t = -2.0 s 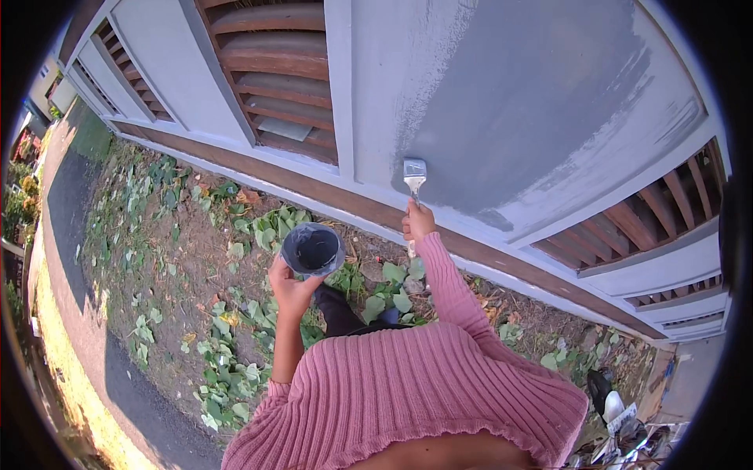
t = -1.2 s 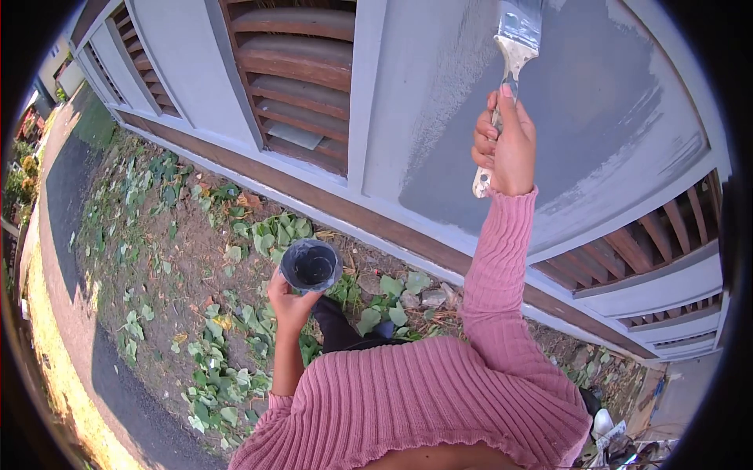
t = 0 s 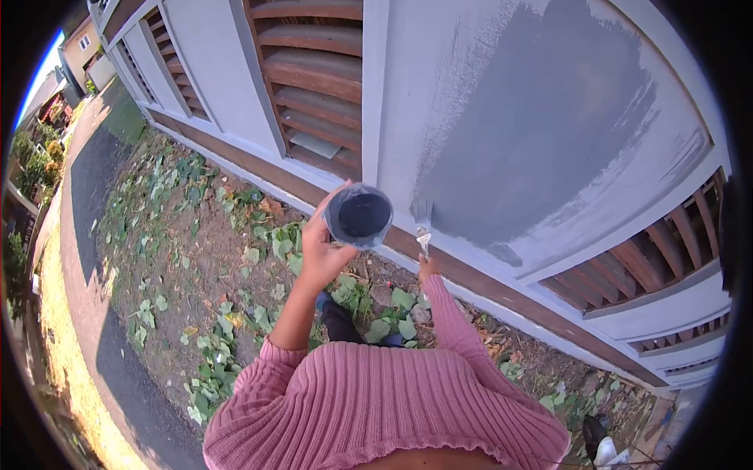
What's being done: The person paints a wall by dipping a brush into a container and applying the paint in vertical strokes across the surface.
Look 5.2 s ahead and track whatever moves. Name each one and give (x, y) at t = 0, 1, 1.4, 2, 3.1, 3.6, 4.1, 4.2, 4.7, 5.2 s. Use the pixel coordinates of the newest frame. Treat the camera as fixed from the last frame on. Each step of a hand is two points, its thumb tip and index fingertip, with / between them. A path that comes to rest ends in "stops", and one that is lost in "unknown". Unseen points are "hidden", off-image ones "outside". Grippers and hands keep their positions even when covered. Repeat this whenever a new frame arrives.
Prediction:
white-handled paintbrush: (424, 239) (581, 317) (559, 270) (556, 238) (537, 261) (513, 287) (464, 152) (462, 115) (465, 76) (416, 206)
plastic cup of gray paint: (358, 216) (490, 210) (499, 221) (482, 218) (462, 240) (438, 228) (373, 260) (354, 260) (345, 257) (353, 276)
left hand: (367, 240)/(356, 200) (479, 229)/(489, 180) (489, 235)/(507, 193) (470, 236)/(486, 193) (452, 255)/(465, 212) (430, 245)/(436, 203) (372, 280)/(369, 243) (356, 280)/(350, 244) (346, 274)/(338, 238) (356, 291)/(349, 258)
right hand: (418, 253)/(420, 261) (601, 357)/(607, 322) (604, 320)/(601, 280) (605, 252)/(586, 243) (576, 273)/(555, 259) (536, 303)/(517, 290) (460, 182)/(448, 191) (460, 147)/(449, 160) (456, 97)/(448, 107) (408, 214)/(406, 221)

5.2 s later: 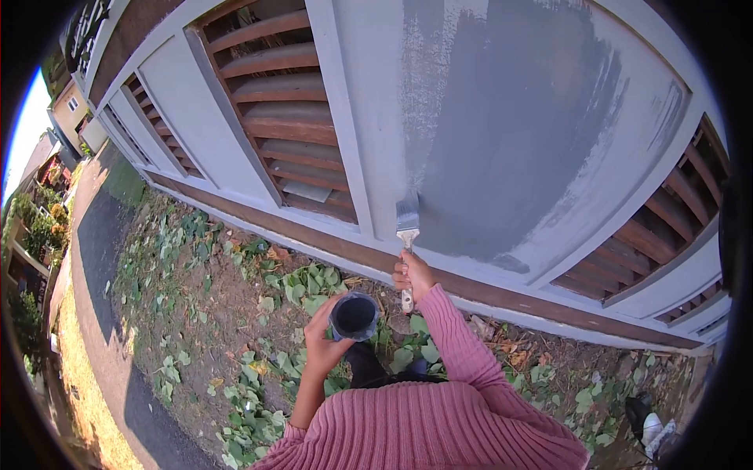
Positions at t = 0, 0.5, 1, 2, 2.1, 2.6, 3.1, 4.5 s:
white-handled paintbrush: (407, 239) (424, 165) (429, 46) (405, 90) (418, 67) (436, 70) (446, 105) (435, 157)
plastic cup of gray paint: (353, 317) (350, 315) (337, 319) (356, 310) (354, 307) (347, 306) (356, 312) (356, 316)
left hand: (358, 331)/(346, 301) (352, 330)/(343, 298) (342, 335)/(329, 307) (359, 325)/(349, 296) (355, 322)/(347, 293) (355, 322)/(340, 294) (357, 326)/(348, 296) (359, 331)/(350, 299)
right hand: (401, 248)/(400, 254) (417, 182)/(415, 192) (415, 71)/(411, 83) (390, 124)/(390, 132) (401, 98)/(399, 106) (425, 92)/(422, 105) (438, 126)/(435, 138) (422, 181)/(424, 189)

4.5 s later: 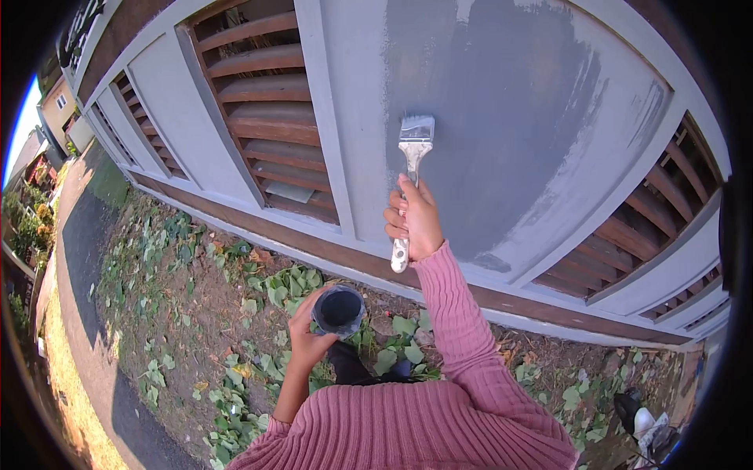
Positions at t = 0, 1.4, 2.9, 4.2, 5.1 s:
white-handled paintbrush: (414, 154) (384, 208) (382, 119) (442, 68) (454, 119)
plastic cup of gray paint: (338, 311) (323, 311) (308, 305) (327, 298) (336, 307)
left hand: (341, 326)/(332, 295) (333, 325)/(318, 298) (317, 320)/(302, 293) (333, 314)/(320, 285) (344, 322)/(330, 292)
right hand: (401, 178)/(404, 186) (373, 226)/(374, 228) (369, 144)/(370, 151) (424, 94)/(425, 100) (435, 149)/(432, 156)

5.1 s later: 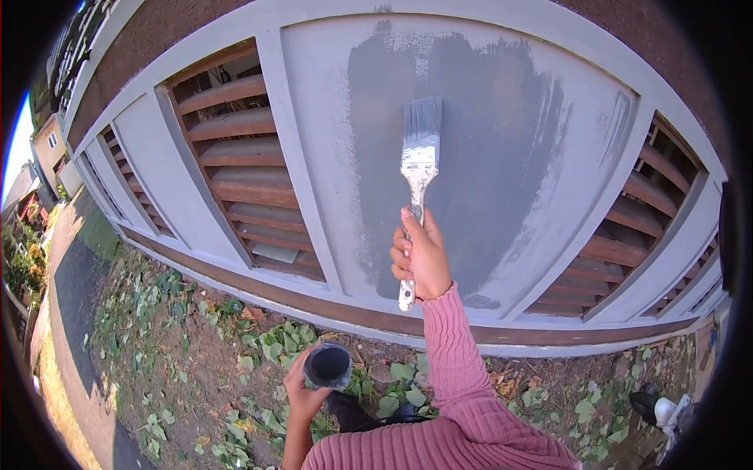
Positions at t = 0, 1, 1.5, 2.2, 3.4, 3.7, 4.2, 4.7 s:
white-handled paintbrush: (419, 181) (412, 127) (405, 265) (349, 148) (362, 294) (363, 298) (379, 313) (385, 338)
plastic cup of gray paint: (327, 367) (313, 370) (329, 370) (310, 382) (301, 363) (286, 361) (276, 362) (298, 371)
left hand: (336, 380)/(320, 354) (323, 384)/(307, 359) (337, 383)/(321, 355) (320, 394)/(299, 369) (311, 373)/(293, 348) (296, 370)/(279, 346) (286, 372)/(269, 350) (306, 382)/(290, 359)
right hand: (403, 214)/(402, 221) (397, 154)/(398, 162) (398, 286)/(399, 289) (340, 175)/(344, 182) (352, 312)/(354, 315) (353, 315)/(354, 318) (370, 327)/(371, 329) (385, 355)/(389, 355)

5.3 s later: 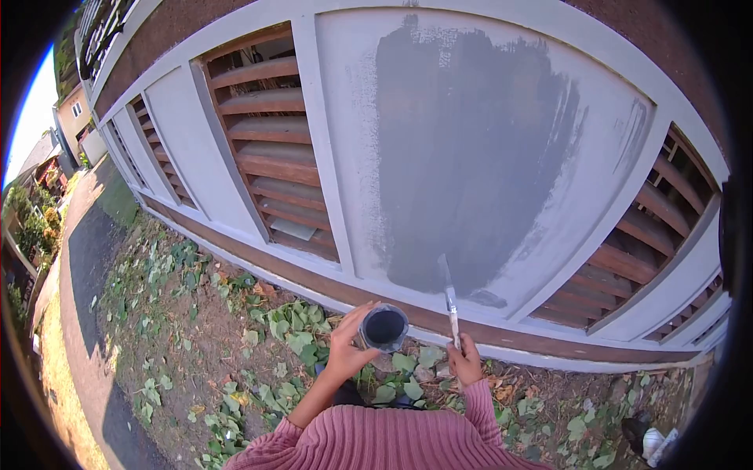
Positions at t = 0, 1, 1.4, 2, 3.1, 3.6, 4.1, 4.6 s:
white-handled paintbrush: (453, 311) (551, 343) (511, 312) (435, 292) (445, 283) (451, 287) (443, 305) (480, 281)
plastic cup of gray paint: (384, 328) (411, 269) (415, 264) (416, 275) (415, 277) (409, 277) (410, 289) (394, 284)
left hand: (378, 347)/(376, 309) (417, 278)/(402, 244) (415, 270)/(403, 237) (408, 286)/(406, 254) (410, 290)/(404, 257) (408, 291)/(397, 256) (404, 298)/(399, 268) (391, 297)/(380, 264)
right hand: (449, 346)/(450, 336) (570, 369)/(573, 342) (566, 352)/(554, 321) (509, 301)/(490, 280) (475, 293)/(464, 276) (498, 303)/(488, 287) (505, 303)/(496, 290) (521, 279)/(510, 274)

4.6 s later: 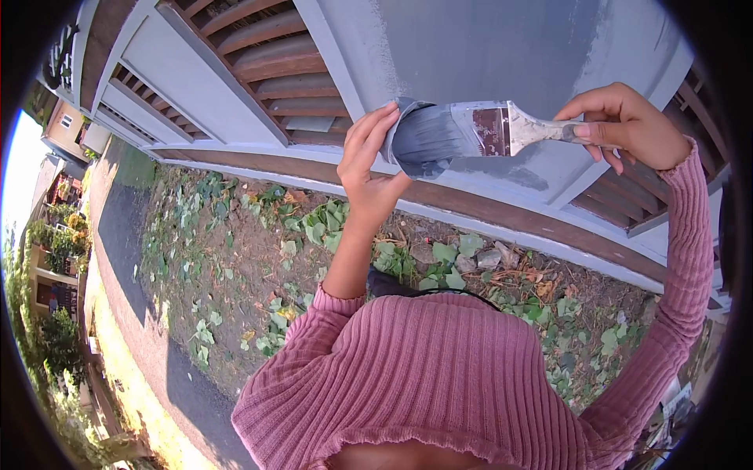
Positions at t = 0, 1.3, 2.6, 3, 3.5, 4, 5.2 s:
white-handled paintbrush: (525, 129) outside (353, 41) (369, 87) (392, 147) (394, 158) outside
plastic cup of gray paint: (418, 139) (321, 221) (310, 220) (312, 220) (318, 215) (317, 209) (293, 216)
left hand: (417, 157)/(396, 114) (330, 241)/(305, 213) (317, 237)/(296, 210) (318, 239)/(297, 211) (326, 230)/(305, 205) (325, 226)/(305, 200) (306, 228)/(280, 210)
right hand: (576, 128)/(560, 124) outside (359, 60)/(345, 68) (374, 105)/(363, 111) (393, 160)/(385, 165) (393, 170)/(386, 177) (332, 17)/(319, 25)

